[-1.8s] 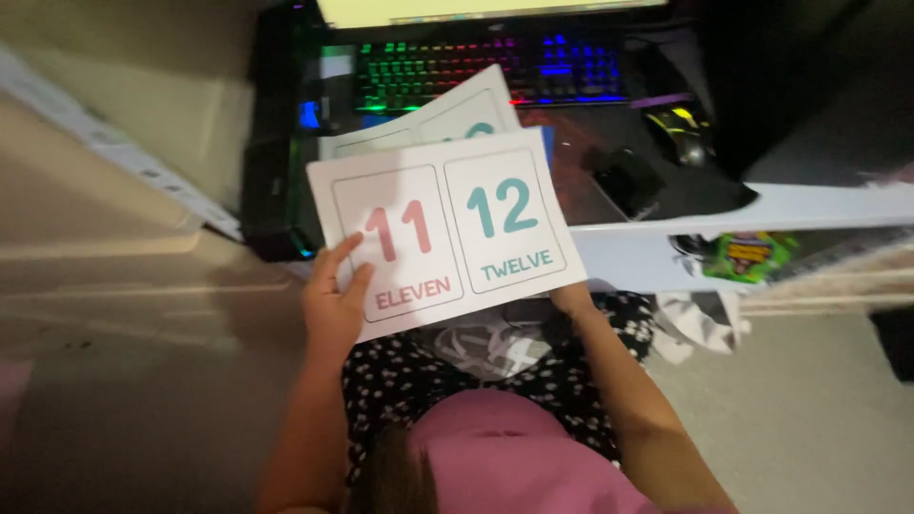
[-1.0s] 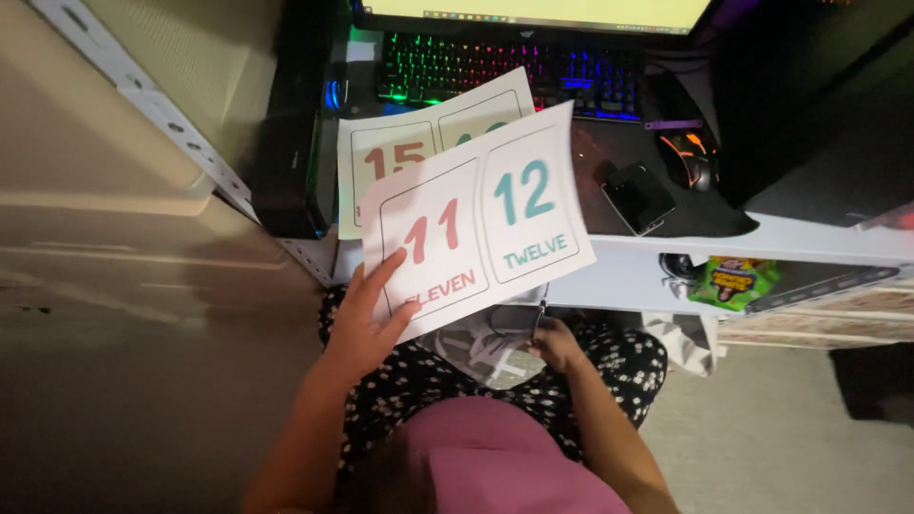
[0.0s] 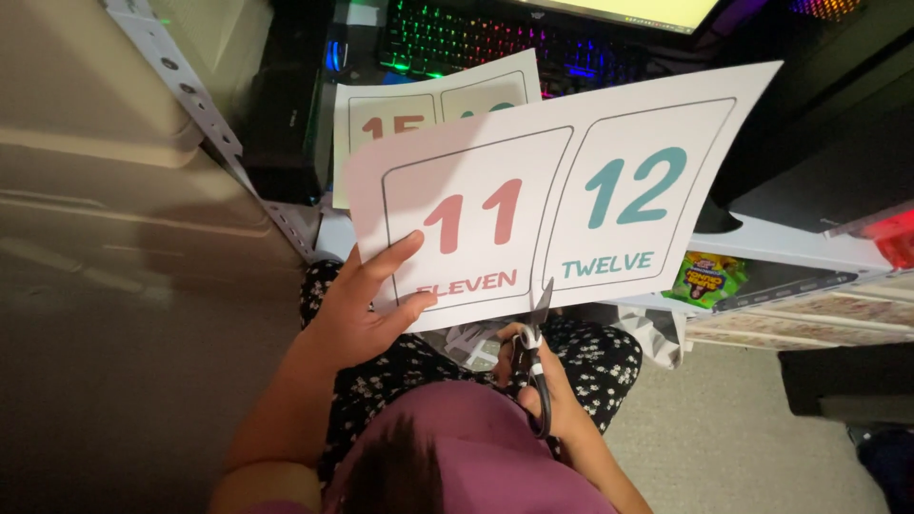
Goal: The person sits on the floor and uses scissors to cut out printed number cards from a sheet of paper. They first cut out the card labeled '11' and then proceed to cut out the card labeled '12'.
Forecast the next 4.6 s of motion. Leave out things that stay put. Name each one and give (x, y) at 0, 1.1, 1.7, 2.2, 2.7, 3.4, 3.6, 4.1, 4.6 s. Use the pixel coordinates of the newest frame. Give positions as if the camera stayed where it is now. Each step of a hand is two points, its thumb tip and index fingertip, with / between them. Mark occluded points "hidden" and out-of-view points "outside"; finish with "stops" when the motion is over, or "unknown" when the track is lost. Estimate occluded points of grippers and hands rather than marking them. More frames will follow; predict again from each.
paper number card with pink 11: (471, 221) (473, 229) (434, 159) (417, 133) (423, 134) (432, 138) (417, 134) (378, 164) (432, 175)
paper number card with teal 12: (636, 193) (639, 194) (517, 115) (486, 87) (489, 98) (508, 104) (527, 162) stops
black and white scissors: (530, 346) (530, 341) (507, 253) (498, 222) (503, 199) (505, 148) (509, 133) (577, 213) (548, 306)
left hand: (430, 296)/(413, 242) (432, 301)/(423, 239) (402, 249)/(377, 167) (400, 220)/(376, 128) (406, 222)/(388, 131) (416, 225)/(403, 136) (409, 215)/(387, 134) (403, 257)/(358, 199) (460, 293)/(399, 233)
right hand: (526, 395)/(497, 339) (519, 363)/(499, 336) (475, 272)/(477, 275) (467, 230)/(472, 231) (473, 218)/(477, 218) (477, 153)/(472, 160) (484, 150)/(482, 150) (551, 255)/(530, 217) (531, 376)/(510, 293)

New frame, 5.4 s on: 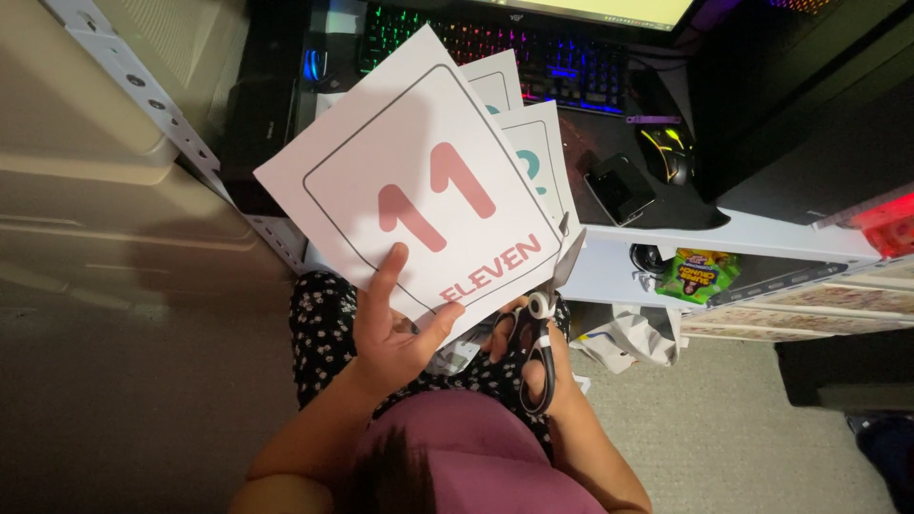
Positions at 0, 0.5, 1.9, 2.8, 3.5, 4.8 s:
paper number card with pink 11: (426, 193) (429, 194) (443, 205) (459, 186) stops
black and white scissors: (541, 307) (540, 307) (546, 309) (546, 321) (540, 316) (533, 323)
left hand: (459, 308)/(402, 255) (455, 309)/(396, 253) (452, 302)/(407, 245) (452, 285)/(423, 241) (449, 285)/(417, 224) (440, 276)/(418, 199)
right hand: (534, 380)/(499, 311) (536, 370)/(502, 313) (540, 373)/(509, 313) (533, 387)/(509, 320) (533, 378)/(506, 319) (528, 387)/(504, 333)

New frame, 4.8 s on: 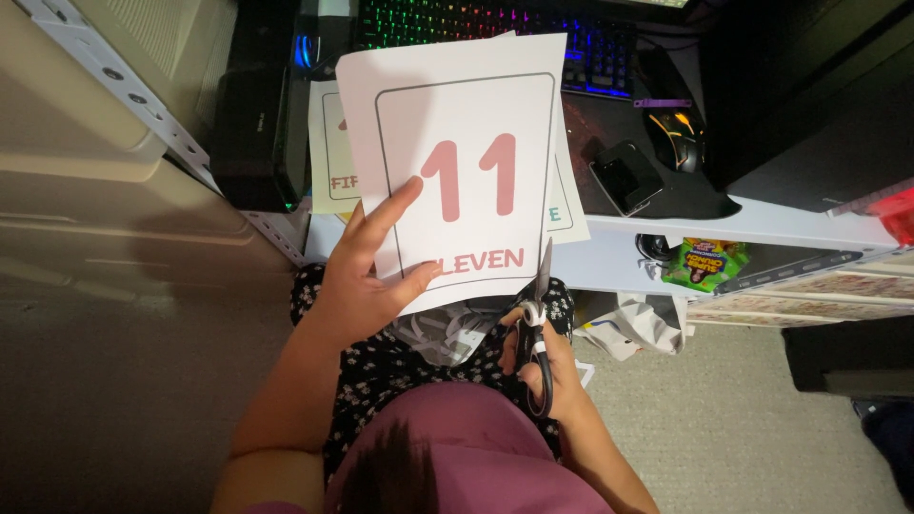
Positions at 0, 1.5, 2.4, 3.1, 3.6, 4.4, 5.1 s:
paper number card with pink 11: (457, 171) (471, 189) (469, 188) (470, 192) (484, 220) (482, 218) (488, 233)
black and white scissors: (534, 316) (534, 317) (534, 318) (533, 317) (537, 320) (537, 318) (545, 333)
left hand: (437, 269)/(411, 190) (437, 284)/(421, 217) (436, 282)/(423, 223) (433, 278)/(421, 224) (441, 293)/(435, 247) (446, 294)/(433, 241) (454, 311)/(442, 248)
right hand: (529, 381)/(505, 325) (527, 379)/(504, 324) (528, 379)/(505, 328) (523, 373)/(507, 329) (531, 379)/(506, 327) (525, 370)/(506, 328) (518, 352)/(512, 342)

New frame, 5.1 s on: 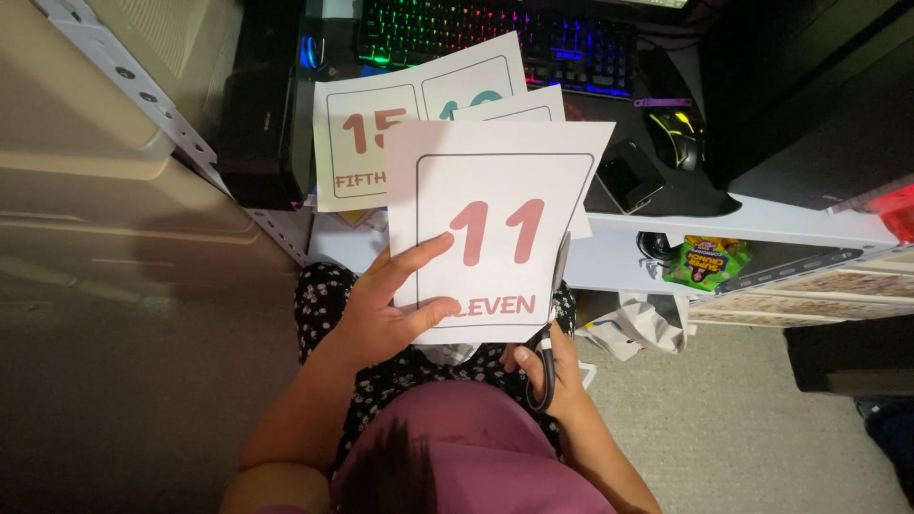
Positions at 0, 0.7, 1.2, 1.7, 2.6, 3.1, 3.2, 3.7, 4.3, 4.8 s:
paper number card with pink 11: (488, 231) (496, 242) (490, 237) (499, 267) (501, 282) (504, 291) (506, 296) stops
black and white scissors: (546, 331) (550, 333) (547, 332) (556, 337) (561, 338) (564, 343) (567, 343) (567, 341) (584, 304) (582, 299)
left hand: (456, 309)/(443, 246) (459, 316)/(451, 252) (459, 317)/(450, 247) (466, 311)/(462, 251) (469, 322)/(469, 265) (471, 331)/(472, 270) (474, 332)/(474, 274) (474, 332)/(475, 274) (467, 337)/(476, 282) (463, 337)/(472, 279)
right hand: (519, 349)/(513, 340) (520, 345)/(518, 334) (519, 341)/(518, 335) (528, 341)/(522, 312) (528, 342)/(524, 309) (530, 340)/(530, 308) (535, 337)/(533, 307) (539, 333)/(532, 308) (545, 330)/(542, 296) (546, 329)/(544, 291)

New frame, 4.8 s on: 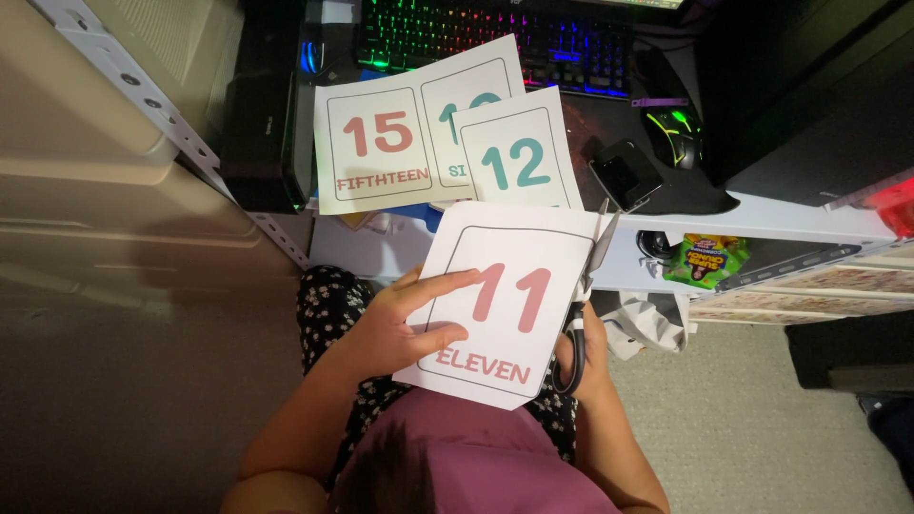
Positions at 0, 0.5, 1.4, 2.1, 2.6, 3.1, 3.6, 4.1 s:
paper number card with pink 11: (503, 300) (510, 270) (513, 254) (500, 245) (491, 255) stops
black and white scissors: (581, 297) (584, 283) (579, 304) (558, 305) (569, 305) stops
left hand: (464, 335)/(472, 278) (438, 288)/(444, 238) (449, 323)/(453, 303) (462, 289)/(443, 247) (451, 305)/(429, 283) (446, 311)/(430, 292) stops
right hand: (546, 327)/(544, 289) (544, 313)/(545, 276) (544, 335)/(551, 301) (527, 336)/(537, 295) (537, 336)/(545, 294) stops

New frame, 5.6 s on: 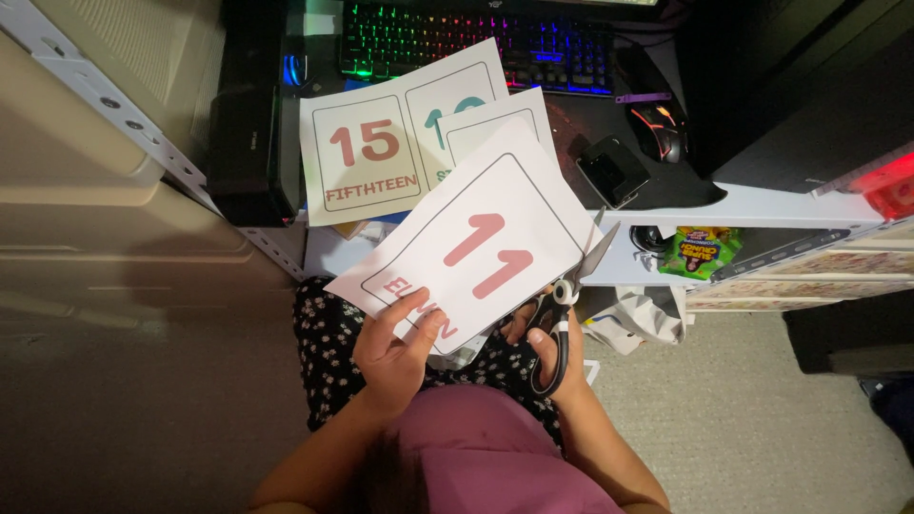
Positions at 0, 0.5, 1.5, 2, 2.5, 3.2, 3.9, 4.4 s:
paper number card with pink 11: (474, 251) (468, 249) (457, 235) (453, 232) (447, 222) (447, 218) (453, 216) (469, 214)
black and white scissors: (563, 293) (562, 293) (554, 294) (551, 296) (546, 301) (544, 306) (546, 313) (549, 317)
left hand: (439, 319)/(422, 300) (436, 316)/(418, 296) (415, 302)/(403, 279) (407, 291)/(392, 264) (409, 273)/(394, 245) (396, 258)/(389, 228) (395, 259)/(391, 230) (407, 255)/(405, 226)
right hand: (537, 333)/(540, 277) (534, 334)/(528, 295) (529, 334)/(525, 305) (525, 335)/(521, 306) (523, 340)/(519, 312) (522, 348)/(518, 320) (527, 357)/(516, 323) (528, 361)/(519, 324)

